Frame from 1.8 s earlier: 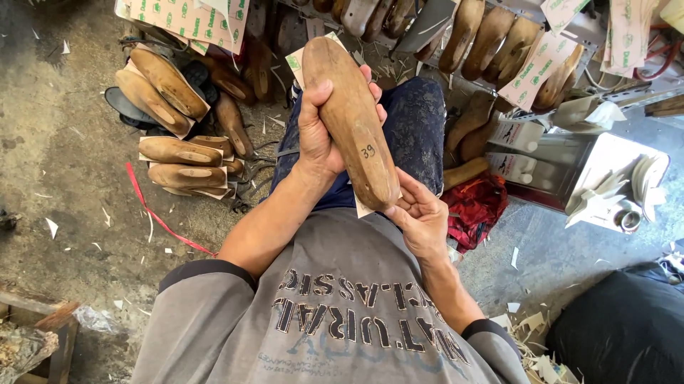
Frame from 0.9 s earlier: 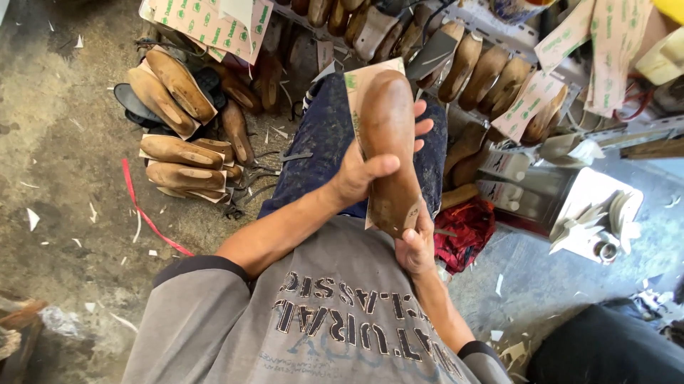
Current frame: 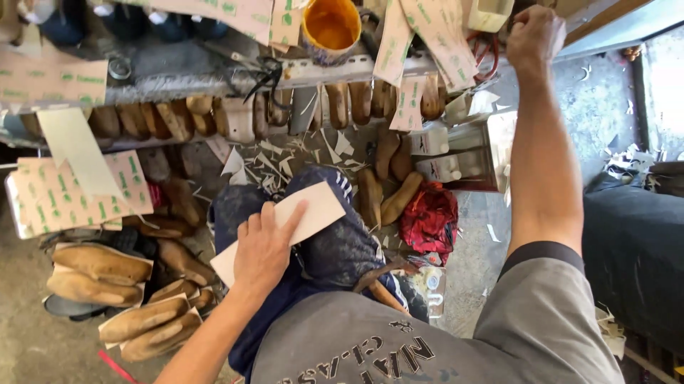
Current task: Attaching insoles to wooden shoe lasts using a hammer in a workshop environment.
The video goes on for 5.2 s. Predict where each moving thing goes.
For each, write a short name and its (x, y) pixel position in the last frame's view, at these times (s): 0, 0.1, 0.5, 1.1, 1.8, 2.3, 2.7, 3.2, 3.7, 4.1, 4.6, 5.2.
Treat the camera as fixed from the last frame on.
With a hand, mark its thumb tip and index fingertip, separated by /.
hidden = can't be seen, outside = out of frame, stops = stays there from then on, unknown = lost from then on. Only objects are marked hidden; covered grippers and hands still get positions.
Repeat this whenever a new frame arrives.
left hand: (272, 230)/(302, 201) (271, 228)/(301, 197) (275, 221)/(309, 192) (277, 222)/(310, 194) (278, 221)/(310, 193) (281, 222)/(310, 194) (281, 220)/(310, 192) (277, 220)/(310, 191) (291, 223)/(306, 192) (286, 227)/(299, 197) stops
right hand: (524, 21)/(512, 20) (533, 19)/(518, 23) (513, 18)/(534, 16) (513, 38)/(531, 28) (516, 31)/(513, 24) (518, 21)/(519, 24) (513, 25)/(522, 30) outside (317, 205)/(318, 206) (321, 215)/(321, 213) (307, 215)/(308, 216) (323, 206)/(327, 209)

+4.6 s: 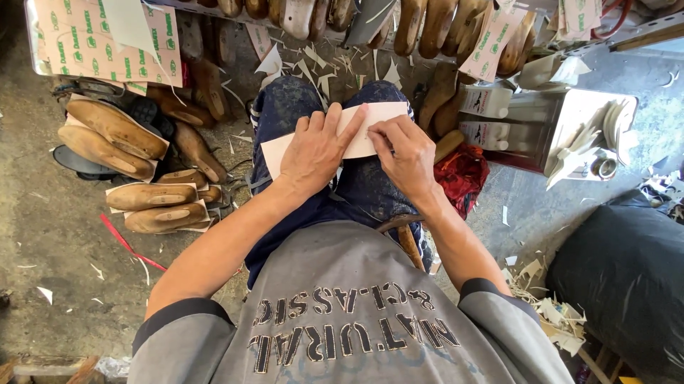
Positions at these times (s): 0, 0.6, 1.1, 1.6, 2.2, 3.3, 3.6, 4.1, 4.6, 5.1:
pink and white insole board: (342, 133) (345, 132) (344, 134) (357, 135) (350, 137) (359, 141) (341, 151) (321, 158) (350, 145) (343, 154)
wooden-handled cobbler's hammer: (404, 234) (404, 234) (404, 234) (425, 206) (436, 137) (414, 137) (369, 127) (349, 121) (341, 121) (393, 154)
left hand: (336, 138)/(367, 106) (338, 136)/(375, 112) (333, 134)/(374, 113) (345, 142)/(382, 119) (343, 140)/(380, 116) (356, 163)/(370, 114) (282, 164)/(250, 97) (301, 165)/(297, 145) stops
right hand: (372, 129)/(371, 130) (387, 126)/(389, 130) (413, 184)/(430, 199) (415, 217)/(420, 220) (421, 152)/(417, 165) (386, 144)/(394, 142) (336, 158)/(350, 152) (318, 159)/(324, 148) (312, 159)/(321, 148) (352, 181)/(350, 195)

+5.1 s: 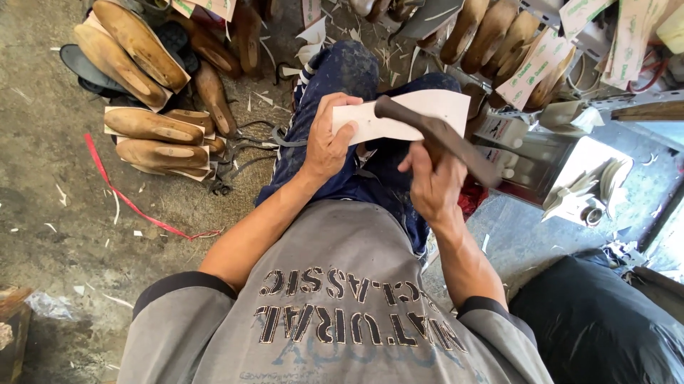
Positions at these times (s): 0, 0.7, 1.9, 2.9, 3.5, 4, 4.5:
wooden shoe last marked 39: hidden hidden (213, 209) (192, 191) stops
pink and white insole board: (398, 119) (406, 110) (242, 207) hidden hidden hidden hidden
wooden-handled cobbler's hammer: (438, 137) (409, 132) (426, 197) (423, 213) stops
pink and white insole board: hidden hidden hidden (683, 8) (663, 6) outside (376, 31)
left hand: (352, 125)/(357, 102) (351, 124)/(358, 99) (213, 203)/(219, 208) (237, 126)/(225, 105) (355, 98)/(337, 60) (309, 79)/(297, 53) (239, 90)/(239, 91)
right hand: (416, 140)/(401, 158) (390, 138)/(394, 129) (412, 209)/(419, 226) (499, 150)/(500, 141) (603, 59)/(656, 43) (622, 94)/(638, 81) (419, 111)/(439, 84)

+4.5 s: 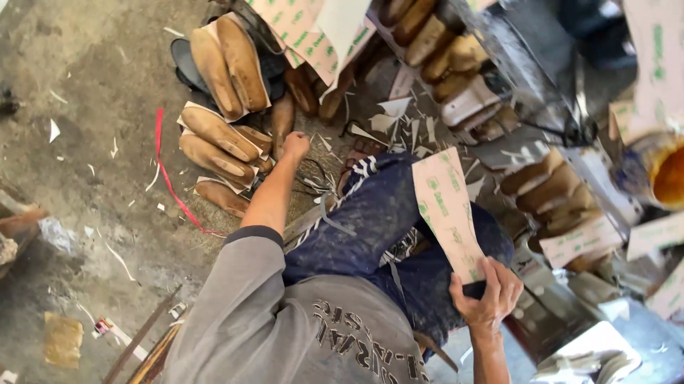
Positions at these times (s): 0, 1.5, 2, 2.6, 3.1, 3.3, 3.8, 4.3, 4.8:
pink and white insole board: (449, 213) (447, 177) (437, 188) (411, 235) (438, 211) (444, 197) (457, 193) (458, 199) (458, 201)
dark brown wooden shoe last: hidden (374, 99) (301, 162) (296, 157) (313, 139) stops
left hand: (307, 137)/(306, 135) (371, 129)/(354, 123) (304, 191)/(288, 178) (302, 192)/(286, 184) (317, 156)/(295, 151) (347, 100)/(337, 88) (368, 47)/(355, 56) (346, 135)/(345, 131) (327, 112)/(317, 106)
right hand: (456, 273)/(485, 261) (451, 256)/(488, 246) (444, 257)/(484, 244) (431, 285)/(454, 273) (440, 275)/(466, 265) (442, 268)/(466, 259) (449, 268)/(474, 265) stops

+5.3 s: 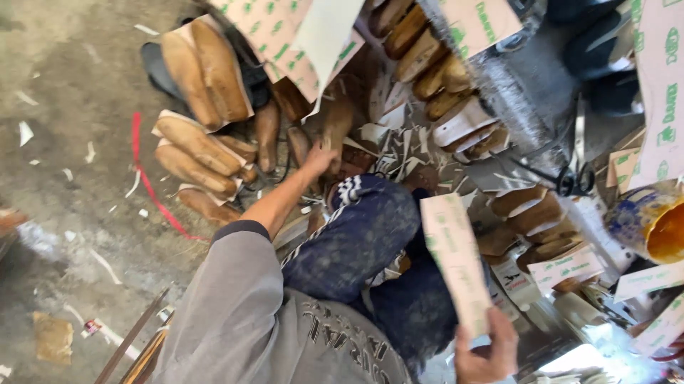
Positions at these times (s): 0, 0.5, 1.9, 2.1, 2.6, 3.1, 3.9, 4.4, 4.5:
pink and white insole board: (455, 261) (381, 328) (446, 381) (450, 346) outside (425, 328) (453, 331) (453, 290) (464, 295)
tan wooden shoe last marked 39: (337, 126) (324, 339) outside (393, 377) (382, 325) (378, 372) (408, 375) (416, 341) (420, 340)
left hand: (337, 154)/(328, 142) outside/(320, 347) outside outside/(431, 360) (377, 321)/(417, 303) (360, 379)/(433, 346) outside (404, 376)/(440, 347) (405, 367)/(445, 341)
right hand: (463, 324)/(495, 312) outside/(427, 346) outside outside outside/(422, 373) outside outside/(420, 372) outside/(416, 363) outside/(415, 367)

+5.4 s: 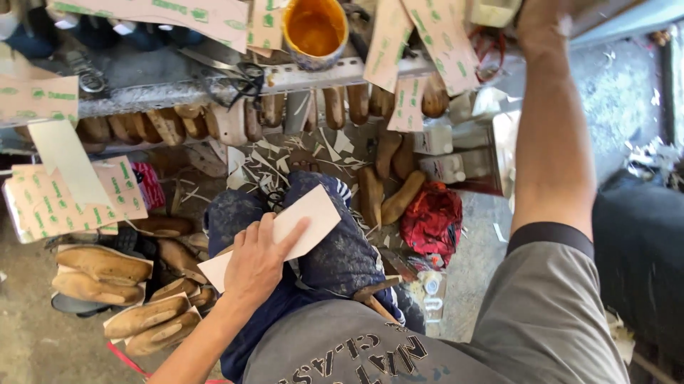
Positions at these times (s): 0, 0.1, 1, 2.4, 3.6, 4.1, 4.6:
wooden-handled cobbler's hammer: (372, 297) (372, 297) (372, 297) (372, 297) (382, 261) (343, 239) (349, 292)
right hand: (528, 14)/(528, 15) (528, 21)/(531, 16) outside (317, 214)/(321, 216) (365, 281)/(362, 264) (321, 261)/(328, 266) (413, 230)/(414, 239)

